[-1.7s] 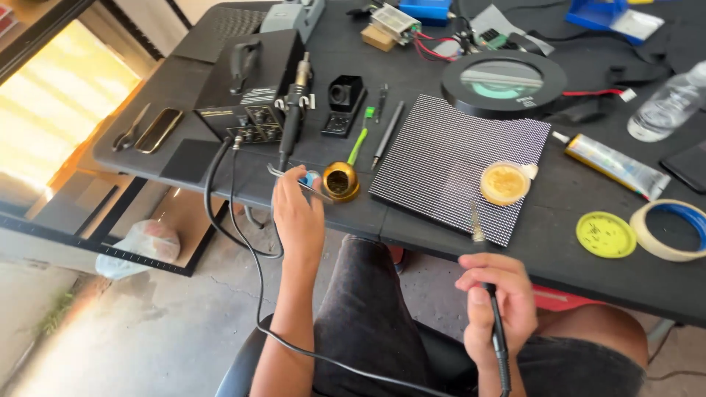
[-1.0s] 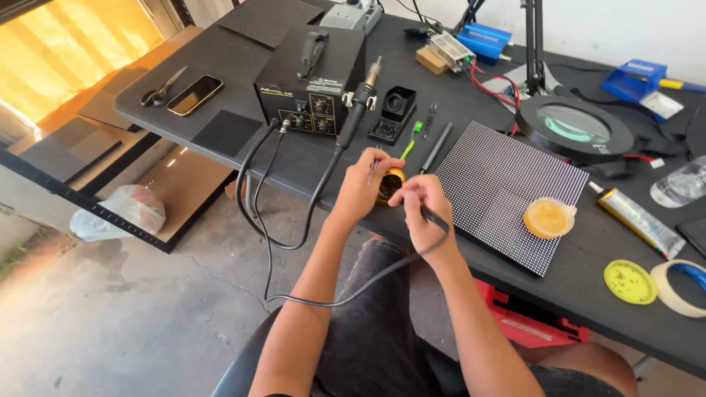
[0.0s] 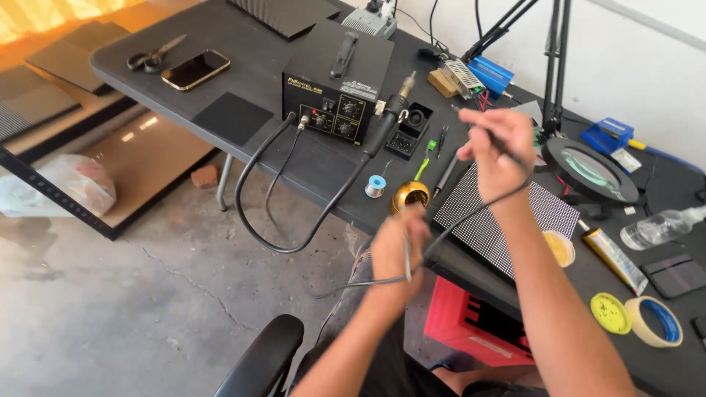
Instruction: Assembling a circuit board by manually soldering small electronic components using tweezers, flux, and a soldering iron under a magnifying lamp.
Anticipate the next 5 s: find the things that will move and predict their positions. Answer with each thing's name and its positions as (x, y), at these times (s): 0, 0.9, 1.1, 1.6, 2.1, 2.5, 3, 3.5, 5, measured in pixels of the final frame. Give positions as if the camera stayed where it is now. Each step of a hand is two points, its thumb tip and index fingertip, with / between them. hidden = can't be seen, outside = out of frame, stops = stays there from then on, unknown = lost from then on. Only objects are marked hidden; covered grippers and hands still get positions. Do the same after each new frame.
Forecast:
black soldering iron: (490, 136) (424, 112) (416, 114) (413, 120) stops
silver curved tweezers: (407, 256) (456, 312) (456, 313) (452, 322) (520, 291) (569, 234) (557, 250) (550, 254) (547, 247)
left hand: (417, 227)/(422, 213) (463, 324)/(436, 334) (464, 327)/(438, 340) (456, 330)/(455, 314) (546, 297)/(544, 295) (583, 232)/(576, 230) (564, 252)/(559, 250) (555, 253)/(551, 254) (556, 250)/(557, 245)
right hand: (479, 128)/(491, 121) (407, 107)/(406, 106) (404, 122)/(406, 105) (455, 255)/(445, 252) (389, 395)/outside (416, 374)/(426, 385) (422, 342)/(427, 358) (425, 309)/(425, 319) (613, 222)/(607, 224)

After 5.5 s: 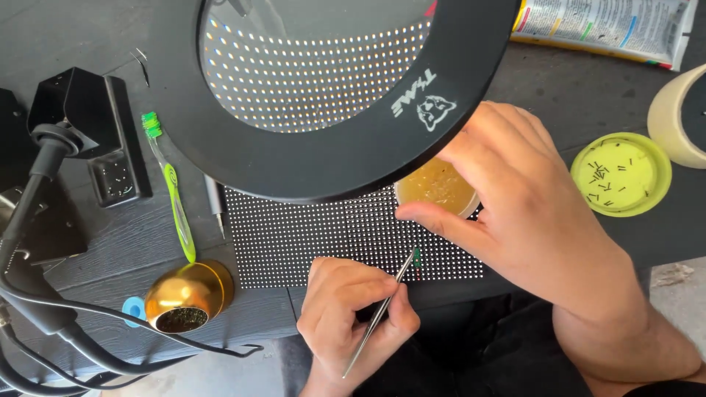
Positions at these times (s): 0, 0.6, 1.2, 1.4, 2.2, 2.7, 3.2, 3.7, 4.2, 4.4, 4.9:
silver curved tweezers: (381, 312) (383, 312) (383, 313) (383, 313) (384, 313) (384, 313) (384, 313) (347, 343) (341, 375) (330, 322) (381, 304)
round tub of amber flux: (439, 181) (439, 185) (439, 184) (440, 184) (440, 186) (440, 186) (440, 187) (441, 201) (444, 222) (444, 222) (432, 198)
left hand: (402, 280)/(393, 292) (403, 277)/(396, 294) (404, 277)/(397, 295) (404, 277)/(397, 295) (403, 277)/(396, 295) (402, 277)/(397, 294) (401, 277)/(395, 296) (371, 314)/(366, 311) (373, 379)/(372, 329) (354, 319)/(341, 275) (397, 276)/(391, 265)
right hand: (399, 213)/(423, 151) (402, 213)/(422, 152) (405, 210)/(423, 151) (404, 208)/(423, 150) (411, 194)/(425, 148) (416, 189)/(426, 143) (415, 189)/(428, 143) (382, 310)/(370, 255) (444, 261)/(445, 247) (443, 253)/(494, 163) (426, 226)/(427, 166)

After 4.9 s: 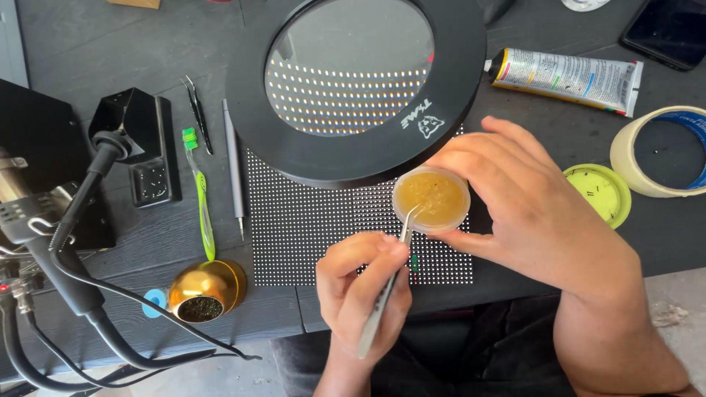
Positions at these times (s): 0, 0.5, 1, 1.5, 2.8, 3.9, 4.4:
silver curved tweezers: (387, 282) (395, 273) (395, 268) (394, 267) (352, 294) (380, 301) (376, 300)
round tub of amber flux: (431, 198) (427, 205) (426, 204) (426, 204) (425, 199) (423, 183) (423, 183)
left hand: (402, 262)/(397, 249) (402, 257)/(400, 253) (401, 253)/(402, 249) (401, 250)/(404, 248) (370, 282)/(357, 280) (389, 281)/(388, 283) (388, 280)/(387, 282)
right hand: (426, 226)/(428, 173) (425, 224)/(421, 181) (426, 223)/(420, 184) (429, 224)/(420, 183) (423, 228)/(432, 167) (435, 327)/(476, 319) (435, 345)/(475, 333)

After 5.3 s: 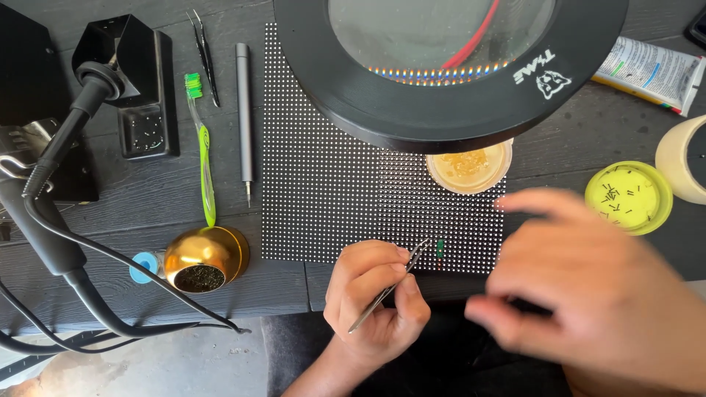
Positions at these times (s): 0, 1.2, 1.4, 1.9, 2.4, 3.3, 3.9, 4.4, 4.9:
silver curved tweezers: (388, 287) (411, 285) (407, 284) (405, 284) (396, 285) (398, 284) (412, 298) (420, 288) (409, 291)
round tub of amber flux: (469, 162) (469, 161) (470, 162) (475, 165) (439, 201) (438, 202) (463, 163) (460, 157) (460, 157)
left hand: (405, 274)/(397, 269) (424, 259)/(431, 268) (420, 264)/(426, 268) (414, 267)/(418, 269) (407, 272)/(403, 270) (408, 271)/(405, 270) (416, 281)/(422, 281) (427, 269)/(428, 270) (417, 265)/(422, 270)
right hand: (470, 302)/(507, 300) (451, 199)/(502, 135) (451, 200)/(507, 143) (461, 194)/(505, 125) (441, 221)/(440, 180) (440, 219)/(437, 178) (451, 193)/(493, 133) (467, 308)/(525, 304) (454, 341)/(504, 338)

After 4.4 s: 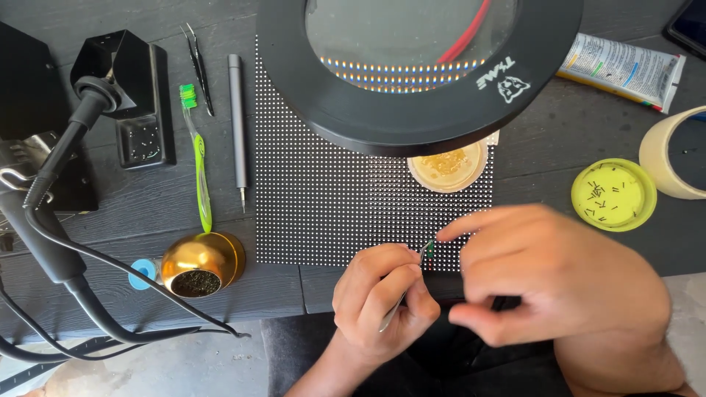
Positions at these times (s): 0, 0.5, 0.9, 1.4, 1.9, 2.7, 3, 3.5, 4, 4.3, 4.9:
silver curved tweezers: (406, 288) (396, 290) (376, 295) (361, 292) (376, 289) (382, 305) (383, 304) (389, 292) (384, 293) (387, 292) (392, 292)
left hand: (413, 269)/(413, 270) (403, 265)/(407, 270) (386, 280)/(385, 281) (371, 279)/(370, 278) (389, 266)/(390, 273) (400, 289)/(399, 289) (396, 287)/(396, 290) (397, 265)/(401, 274) (391, 265)/(396, 276) (394, 265)/(399, 275) (397, 262)/(403, 272)
right hand: (450, 306)/(506, 301) (441, 338)/(489, 334) (426, 334)/(471, 331) (458, 322)/(502, 325) (465, 328)/(526, 318) (456, 320)/(518, 310) (457, 316)/(515, 309) (457, 326)/(511, 308) (452, 320)/(506, 305) (453, 325)/(507, 308) (449, 327)/(500, 310)

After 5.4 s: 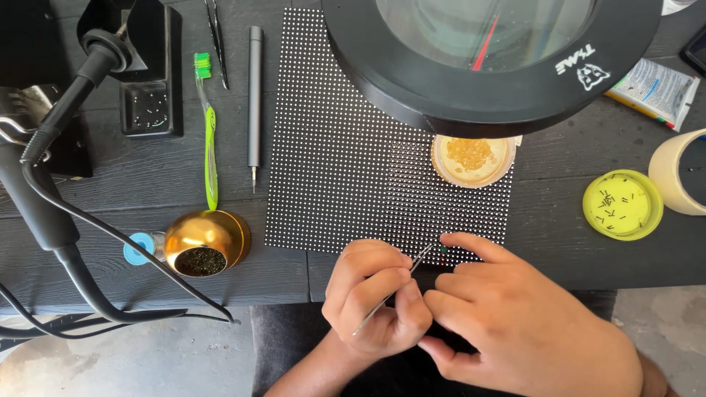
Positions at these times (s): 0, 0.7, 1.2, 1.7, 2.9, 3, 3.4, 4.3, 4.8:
silver curved tweezers: (394, 289) (380, 289) (398, 270) (406, 278) (404, 268) (408, 266) (407, 265) (398, 268) (408, 272)
round tub of amber flux: (472, 154) (472, 154) (472, 154) (466, 178) (455, 189) (455, 190) (455, 189) (457, 187) (478, 160)
left hand: (404, 282)/(403, 277) (395, 284)/(390, 275) (409, 257)/(407, 256) (415, 262)/(414, 266) (412, 253)/(414, 254) (413, 251)/(416, 252) (414, 249)/(414, 253) (408, 257)/(406, 259) (415, 256)/(417, 260)
right hand: (422, 331)/(440, 327) (452, 338)/(498, 334) (481, 193)/(528, 125) (445, 201)/(477, 147) (448, 213)/(456, 154) (447, 212)/(454, 155) (448, 213)/(455, 153) (444, 209)/(459, 150) (459, 196)/(495, 123)

